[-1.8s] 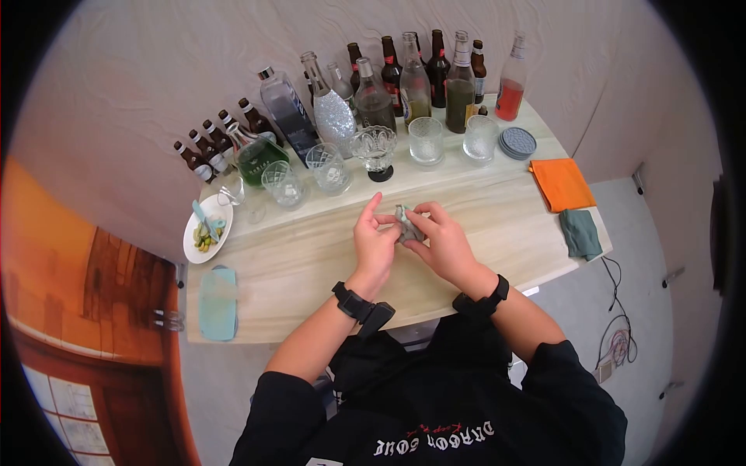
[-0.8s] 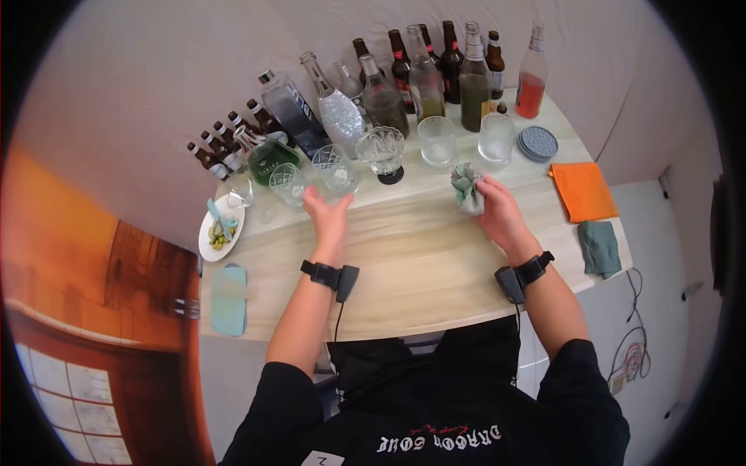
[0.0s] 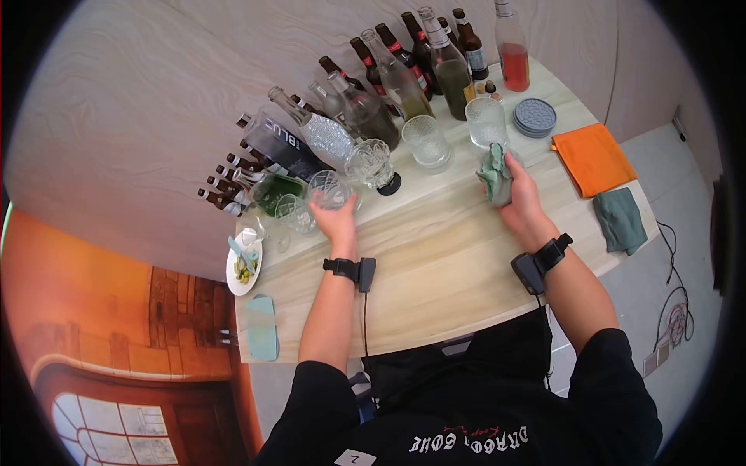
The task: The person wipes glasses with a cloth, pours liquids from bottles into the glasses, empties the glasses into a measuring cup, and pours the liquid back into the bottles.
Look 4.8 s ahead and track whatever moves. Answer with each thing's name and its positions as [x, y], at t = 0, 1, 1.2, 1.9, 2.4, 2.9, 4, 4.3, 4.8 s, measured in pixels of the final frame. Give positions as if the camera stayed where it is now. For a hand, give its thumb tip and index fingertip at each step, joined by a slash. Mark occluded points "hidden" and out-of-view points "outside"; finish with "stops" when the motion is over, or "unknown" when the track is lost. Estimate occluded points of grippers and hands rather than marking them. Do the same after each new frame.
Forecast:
gray-green cloth: [495, 176] [336, 221] [351, 219] [398, 209] [394, 217] [415, 215] [401, 214] stops
diamond-cut glass tumbler: [331, 193] [343, 225] [348, 228] [388, 222] [371, 228] [390, 231] [376, 235] [378, 234] [382, 231]
left hand: [354, 195]/[323, 193] [352, 228]/[365, 201] [363, 230]/[355, 208] [401, 245]/[376, 215] [348, 234]/[375, 217] [365, 230]/[394, 222] [378, 245]/[377, 219] [380, 244]/[378, 221] [386, 244]/[387, 219]
right hand: [506, 154]/[489, 155] [360, 245]/[346, 196] [367, 245]/[355, 196] [421, 193]/[389, 196] [414, 198]/[392, 183] [422, 206]/[403, 198] [410, 212]/[398, 198] [416, 213]/[402, 200] [419, 207]/[399, 195]

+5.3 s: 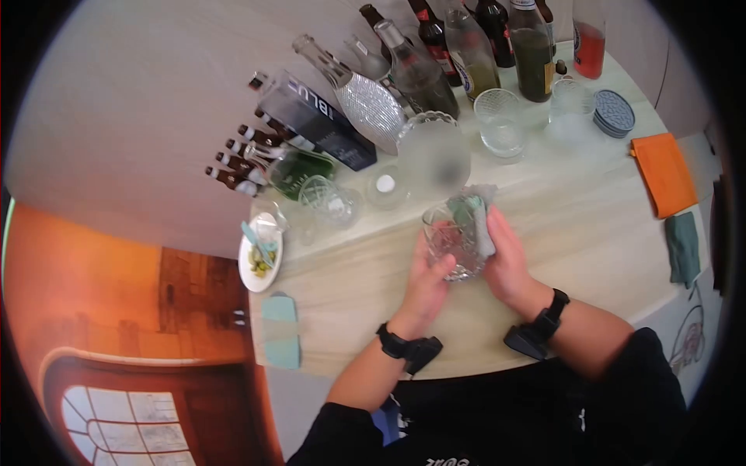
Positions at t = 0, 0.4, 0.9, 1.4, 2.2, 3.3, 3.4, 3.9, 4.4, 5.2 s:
gray-green cloth: [476, 217] [476, 216] [477, 215] [483, 213] [455, 232] [491, 218] [490, 217] [467, 224] [463, 225] [486, 215]
diamond-cut glass tumbler: [452, 241] [454, 245] [454, 242] [460, 237] [427, 232] [442, 225] [441, 223] [433, 228] [432, 231] [441, 221]
left hand: [448, 255]/[443, 220] [446, 256]/[440, 221] [452, 254]/[438, 216] [458, 254]/[438, 217] [430, 242]/[415, 220] [441, 238]/[424, 213] [443, 237]/[423, 211] [434, 239]/[419, 218] [433, 239]/[419, 219] [441, 238]/[424, 212]
right hand: [490, 214]/[469, 197] [490, 214]/[468, 198] [493, 213]/[468, 197] [504, 219]/[472, 208] [461, 244]/[461, 199] [504, 246]/[499, 221] [506, 246]/[497, 222] [471, 235]/[473, 209] [468, 234]/[469, 206] [499, 237]/[495, 209]

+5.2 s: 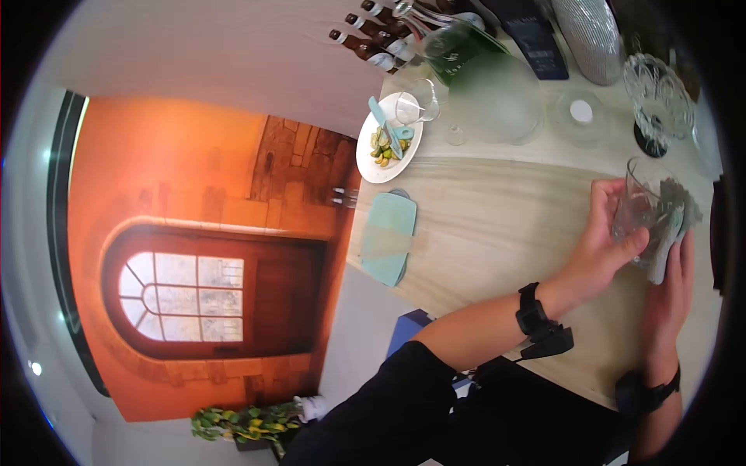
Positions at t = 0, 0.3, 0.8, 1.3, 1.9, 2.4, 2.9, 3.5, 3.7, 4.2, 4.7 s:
gray-green cloth: [670, 225] [667, 229] [681, 226] [674, 224] [681, 246] [680, 252] [678, 262] [678, 249] [666, 268] [693, 309] [693, 309]
diamond-cut glass tumbler: [645, 210] [635, 219] [647, 232] [641, 229] [646, 235] [650, 233] [643, 246] [643, 243] [631, 206] [652, 264] [654, 263]
left hand: [643, 236]/[625, 182] [635, 229]/[629, 190] [619, 208]/[647, 197] [615, 209]/[632, 193] [635, 240]/[647, 202] [629, 228]/[638, 202] [638, 272]/[641, 217] [634, 244]/[651, 210] [612, 201]/[639, 191] [639, 304]/[658, 233] [634, 307]/[663, 238]
right hand: [672, 262]/[678, 223] [669, 253]/[673, 212] [684, 241]/[681, 187] [677, 238]/[678, 181] [686, 253]/[682, 187] [676, 262]/[695, 188] [676, 277]/[694, 197] [685, 240]/[661, 210] [663, 262]/[661, 235] unknown

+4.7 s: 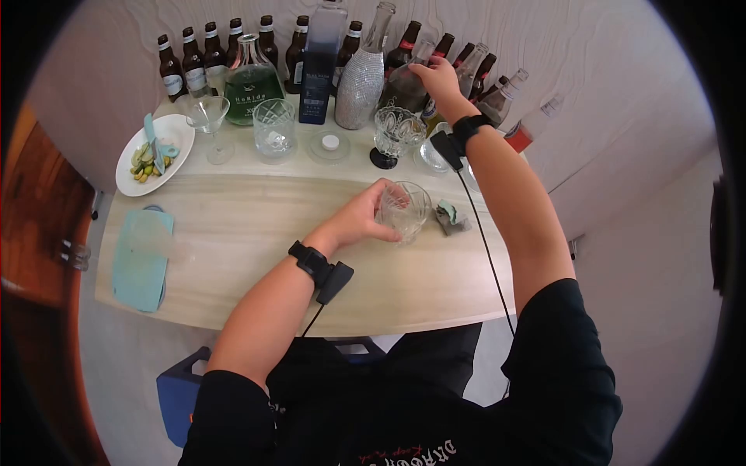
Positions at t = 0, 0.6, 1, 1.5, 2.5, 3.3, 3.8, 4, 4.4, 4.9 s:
wide clear bottle with gold lettering and silver neck: [406, 86] [405, 88] [428, 68] [512, 124] [488, 247] stops
right hand: [410, 65]/[424, 61] [411, 52]/[411, 59] [437, 17]/[436, 25] [499, 46]/[498, 57] [449, 230]/[459, 224] [448, 232]/[460, 221] [448, 231]/[460, 221] stops

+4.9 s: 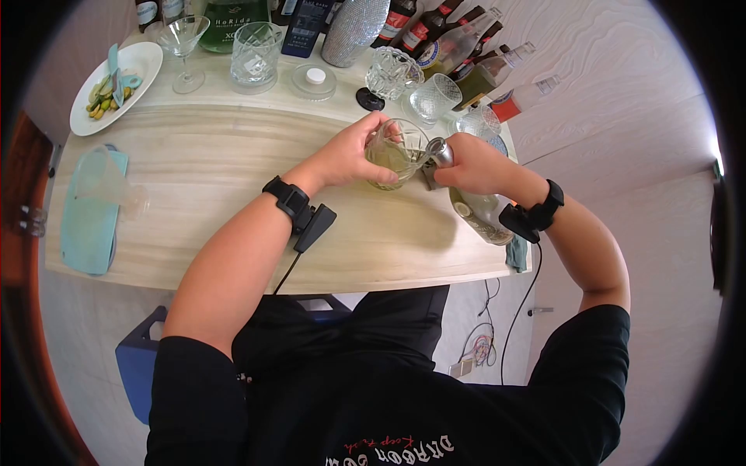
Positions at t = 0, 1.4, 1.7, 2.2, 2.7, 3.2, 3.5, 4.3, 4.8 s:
diamond-cut glass tumbler: [396, 153] [396, 152] [396, 152] [398, 154] [398, 162] [403, 166] [406, 172] [397, 163] [389, 151]
wide clear bottle with gold lettering and silver neck: [477, 204] [444, 16] [425, 24] [433, 13] [416, 16] [275, 74] [279, 77] stops
left hand: [395, 181]/[400, 135] [393, 180]/[399, 136] [391, 181]/[398, 136] [389, 185]/[397, 141] [390, 193]/[402, 148] [392, 194]/[400, 146] [389, 200]/[400, 148] [393, 197]/[406, 146] [395, 178]/[389, 128]
right hand: [439, 176]/[448, 174] outside outside outside outside [261, 9]/[273, 24] [266, 18]/[280, 34] [456, 130]/[452, 118] [428, 149]/[410, 141]

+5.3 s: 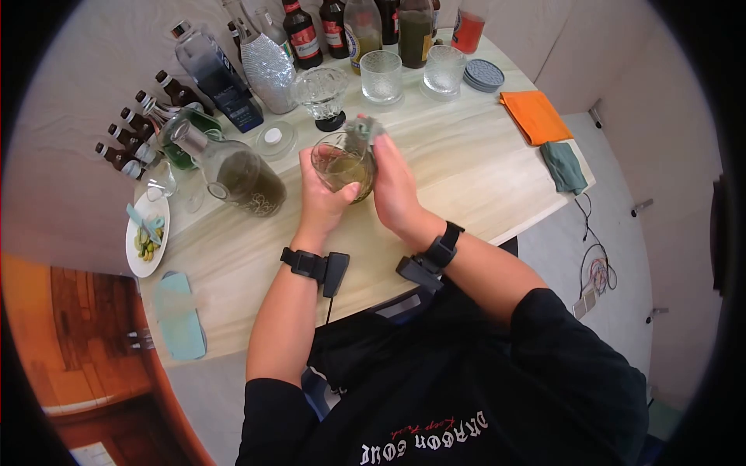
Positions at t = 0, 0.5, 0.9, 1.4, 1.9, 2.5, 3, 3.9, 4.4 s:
gray-green cloth: [365, 135] [369, 149] [388, 175] hidden hidden hidden hidden [363, 213] [363, 213]
diamond-cut glass tumbler: [344, 167] [339, 166] [333, 164] [345, 179] [357, 205] [373, 196] [374, 179] [328, 173] [315, 177]
clear plastic measuring cup: [181, 305] [181, 305] [181, 305] [181, 305] [181, 311] [296, 220] [326, 208] [332, 195] [329, 190]
left hand: [360, 183]/[333, 149] [356, 181]/[323, 149] [351, 177]/[316, 148] [366, 202]/[322, 159] [191, 310]/[170, 329] [303, 237]/[264, 210] [336, 222]/[299, 197] [339, 212]/[299, 194] [338, 213]/[294, 195]
right hand: [384, 136]/[363, 117] [369, 150]/[353, 139] [388, 182]/[380, 157] [347, 228]/[341, 137] [364, 243]/[347, 163] [385, 238]/[359, 154] [405, 213]/[350, 141] [375, 181]/[293, 141] [357, 174]/[272, 156]

